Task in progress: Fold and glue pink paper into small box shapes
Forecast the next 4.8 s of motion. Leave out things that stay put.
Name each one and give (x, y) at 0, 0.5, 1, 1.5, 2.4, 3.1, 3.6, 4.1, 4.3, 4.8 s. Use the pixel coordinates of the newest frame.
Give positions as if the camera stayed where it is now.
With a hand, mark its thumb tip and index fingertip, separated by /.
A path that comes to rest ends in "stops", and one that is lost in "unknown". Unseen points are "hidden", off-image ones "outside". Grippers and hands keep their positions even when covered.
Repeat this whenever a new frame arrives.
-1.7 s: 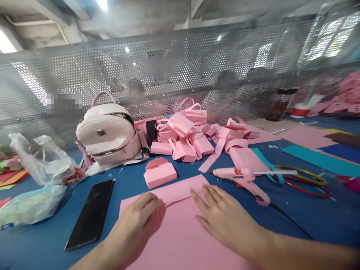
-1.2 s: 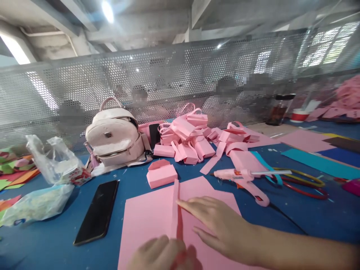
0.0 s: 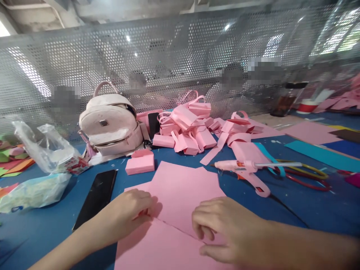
pink paper sheet with folded edge strip: (183, 197) (179, 193) stops
left hand: (151, 212)/(148, 219) (163, 218)/(161, 229) (160, 215)/(159, 228) (160, 217)/(159, 229) (173, 234)/(188, 222) (173, 235)/(187, 221) (156, 238)/(165, 224) (167, 253)/(172, 235) (190, 251)/(195, 233) unknown
right hand: (202, 252)/(204, 241) (190, 211)/(197, 220) (188, 212)/(196, 216) (198, 209)/(210, 213) (199, 205)/(205, 210) (223, 227)/(204, 210) (248, 219)/(227, 209) (213, 263)/(192, 222) (206, 254)/(188, 219) (227, 228)/(217, 210)

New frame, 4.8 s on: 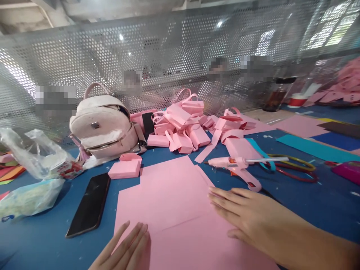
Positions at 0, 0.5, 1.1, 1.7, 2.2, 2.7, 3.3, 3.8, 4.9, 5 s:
pink paper sheet with folded edge strip: (173, 191) (174, 192) (170, 188) (166, 204) (166, 197) (160, 207) (165, 208) (162, 230) (206, 248) (207, 242)
right hand: (220, 225)/(210, 207) (221, 204)/(227, 212) (184, 209)/(189, 215) (193, 204)/(200, 216) (180, 206)/(184, 214) (186, 211)/(188, 223) (211, 182)/(222, 189) (201, 188)/(206, 187) (167, 195)/(177, 200) (167, 197)/(172, 200)

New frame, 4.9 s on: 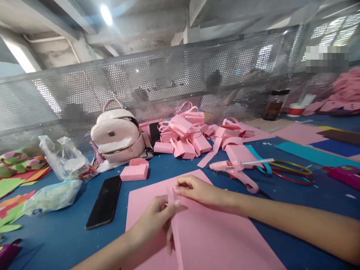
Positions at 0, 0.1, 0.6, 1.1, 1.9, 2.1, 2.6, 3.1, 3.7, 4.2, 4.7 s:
pink paper sheet with folded edge strip: (205, 232) (206, 229) (205, 216) (204, 214) (203, 215) (203, 216) (204, 217) (204, 216) (203, 214) stops
left hand: (186, 200)/(183, 220) (178, 191)/(177, 207) (177, 193)/(172, 205) (178, 193)/(172, 207) (175, 195)/(166, 208) (178, 195)/(173, 204) (176, 191)/(170, 204) (178, 202)/(170, 208) (179, 208)/(173, 214) (176, 202)/(165, 209) (176, 205)/(169, 209)
right hand: (172, 191)/(181, 195) (172, 192)/(177, 196) (176, 198)/(179, 205) (176, 199)/(180, 204) (173, 193)/(185, 200) (173, 195)/(187, 201) (175, 193)/(188, 200) (177, 194)/(190, 198) (177, 192)/(189, 196) (179, 185)/(191, 191) (180, 185)/(190, 191)

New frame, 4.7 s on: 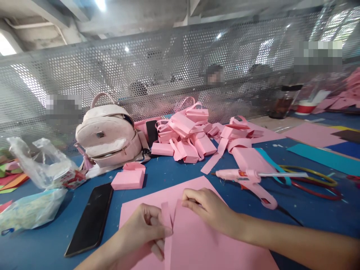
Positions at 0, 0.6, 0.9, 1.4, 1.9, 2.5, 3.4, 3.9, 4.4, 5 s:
pink paper sheet with folded edge strip: (209, 243) (209, 243) (208, 243) (209, 243) (209, 243) (188, 227) (188, 227) (188, 227) (188, 226) (187, 244)
left hand: (178, 233)/(169, 233) (176, 240)/(166, 242) (176, 251)/(161, 244) (174, 256)/(160, 251) outside/(153, 258) (153, 214)/(147, 224) (152, 219)/(141, 227) (153, 217)/(144, 236) (160, 226)/(146, 229) (167, 234)/(171, 240)
right hand: (181, 200)/(195, 208) (182, 200)/(194, 208) (182, 200)/(195, 208) (182, 200)/(194, 208) (182, 199)/(192, 210) (181, 252)/(164, 209) (181, 252)/(164, 211) (181, 254)/(163, 211) (183, 252)/(165, 211) (179, 236)/(166, 212)

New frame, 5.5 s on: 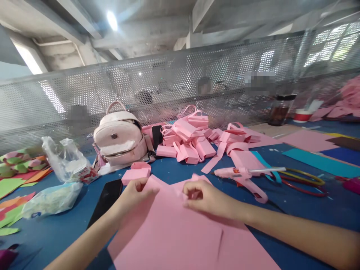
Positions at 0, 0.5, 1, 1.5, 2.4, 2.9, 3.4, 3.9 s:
pink paper sheet with folded edge strip: (169, 225) (157, 248) (161, 251) (166, 241) (167, 235) (167, 235) (166, 233) (165, 230)
left hand: (161, 186)/(155, 193) (175, 217)/(163, 228) (176, 222)/(167, 235) (178, 215)/(167, 226) (175, 214)/(161, 224) (174, 211)/(162, 223) (172, 207)/(162, 220) (170, 203)/(162, 217)
right hand: (182, 205)/(190, 204) (178, 229)/(186, 227) (175, 222)/(183, 226) (174, 212)/(184, 219) (180, 217)/(186, 218) (180, 222)/(185, 220) (182, 226)/(187, 225) (182, 227)/(187, 225)

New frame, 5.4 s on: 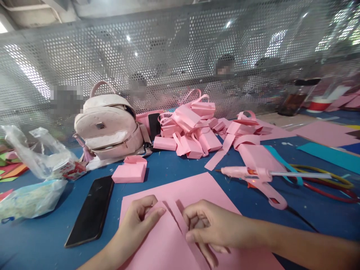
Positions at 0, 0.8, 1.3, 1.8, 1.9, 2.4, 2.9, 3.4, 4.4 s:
pink paper sheet with folded edge strip: (163, 245) (160, 248) (222, 254) (206, 250) (205, 248) (203, 237) (203, 230) (203, 226) (203, 231)
left hand: (165, 205)/(153, 220) (121, 215)/(155, 188) (179, 251)/(170, 247) (154, 217)/(154, 219) (154, 217)/(155, 220) (155, 217)/(160, 223) (157, 216)/(161, 221) (155, 222)/(155, 225) (156, 225)/(158, 233)
right hand: (183, 239)/(193, 238) (187, 196)/(182, 194) (189, 200)/(182, 210) (184, 244)/(171, 232) (183, 239)/(170, 227) (182, 229)/(169, 224) (181, 234)/(168, 223) (181, 245)/(166, 224) (180, 245)/(167, 229)

